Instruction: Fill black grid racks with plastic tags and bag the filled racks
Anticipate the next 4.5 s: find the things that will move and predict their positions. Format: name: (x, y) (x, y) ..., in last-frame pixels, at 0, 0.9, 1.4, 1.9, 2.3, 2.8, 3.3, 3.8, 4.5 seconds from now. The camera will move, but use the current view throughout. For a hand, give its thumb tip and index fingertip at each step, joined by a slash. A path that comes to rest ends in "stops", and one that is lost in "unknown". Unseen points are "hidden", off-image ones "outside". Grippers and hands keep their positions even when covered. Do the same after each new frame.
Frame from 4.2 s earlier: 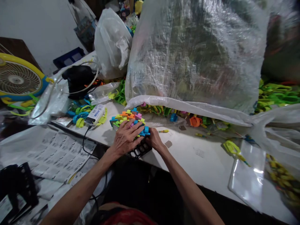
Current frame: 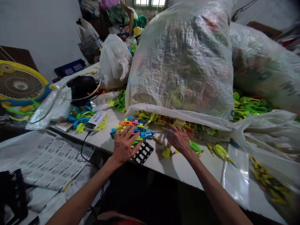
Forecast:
blue plastic tag: hidden (167, 136) (144, 153) (136, 152) (137, 151) (137, 151) hidden hidden hidden
yellow plastic tag: (167, 152) (167, 152) (167, 152) (167, 152) (164, 142) (146, 149) hidden hidden hidden
yellow plastic tag: hidden hidden (180, 148) (180, 148) (180, 148) (180, 148) (184, 148) (159, 146) (145, 144)
left hand: (139, 142)/(140, 134) (134, 145)/(139, 137) (133, 146)/(138, 138) (134, 151)/(138, 137) (139, 152)/(141, 148) (140, 152)/(140, 146) (143, 147)/(144, 142) (143, 149)/(142, 144) (144, 150)/(143, 144)
right hand: (169, 136)/(165, 131) (166, 149)/(168, 149) (135, 159)/(136, 157) (144, 158)/(139, 154) (169, 147)/(167, 146) (139, 154)/(138, 153) (179, 153)/(181, 157) (152, 151)/(156, 151) (142, 151)/(143, 152)

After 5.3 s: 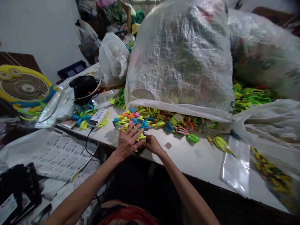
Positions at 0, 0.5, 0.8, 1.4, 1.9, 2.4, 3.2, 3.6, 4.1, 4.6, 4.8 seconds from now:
yellow plastic tag: (159, 124) (166, 127) (160, 129) (145, 132) (145, 133) hidden hidden hidden hidden hidden hidden
blue plastic tag: hidden hidden hidden hidden (150, 124) (165, 128) (155, 127) (149, 129) (149, 123) stops
blue plastic tag: hidden hidden hidden hidden hidden hidden (163, 127) (163, 127) (157, 129) (145, 139) (139, 142)
right hand: (143, 140)/(142, 141) (161, 136)/(161, 133) (160, 140)/(160, 141) (145, 140)/(143, 138) (156, 128)/(154, 126) (163, 136)/(164, 139) (147, 134)/(147, 134) (147, 138)/(145, 135) (160, 143)/(161, 143) (139, 148)/(140, 147) (139, 149)/(137, 149)

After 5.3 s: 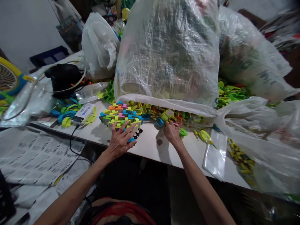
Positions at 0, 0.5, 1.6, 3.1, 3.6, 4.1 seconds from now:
green plastic tag: hidden hidden (147, 132) hidden (132, 138) (132, 138)
pink plastic tag: (176, 125) (164, 127) (169, 134) (169, 134) (168, 133) (144, 132)
right hand: (167, 129)/(165, 127) (167, 137)/(166, 137) (141, 140)/(142, 139) (158, 140)/(161, 135) (173, 141)/(172, 141) (138, 138)/(139, 138)

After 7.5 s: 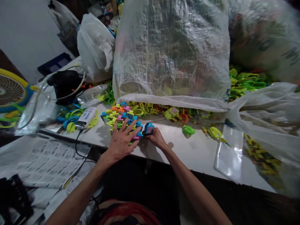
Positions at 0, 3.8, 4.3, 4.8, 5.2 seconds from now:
black grid rack with colorful tags: (123, 122) (199, 160) (188, 163) stops
clear plastic bag: (230, 153) (299, 186) (282, 200) (234, 161) (234, 161)
left hand: (136, 140)/(142, 128) (208, 169)/(220, 160) (241, 155)/(226, 146) (243, 179)/(226, 160) (257, 207)/(237, 178)
right hand: (143, 136)/(143, 137) (273, 130)/(262, 133) (237, 140)/(231, 141) unknown

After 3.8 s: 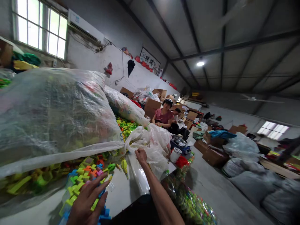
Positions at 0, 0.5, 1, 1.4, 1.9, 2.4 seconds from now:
black grid rack with colorful tags: (87, 191) (78, 200) stops
clear plastic bag: (139, 173) (127, 183) (110, 177) (110, 177) (114, 177) (111, 177)
left hand: (102, 195)/(108, 182) (117, 172)/(116, 171) (122, 186)/(121, 181) (122, 197)/(122, 189) (122, 195)/(125, 189) (121, 195)/(123, 188)
right hand: (136, 150)/(135, 153) (125, 163)/(124, 166) (156, 124)/(164, 119) (129, 167)/(129, 170) (119, 173)/(121, 172) (112, 173)/(117, 177)

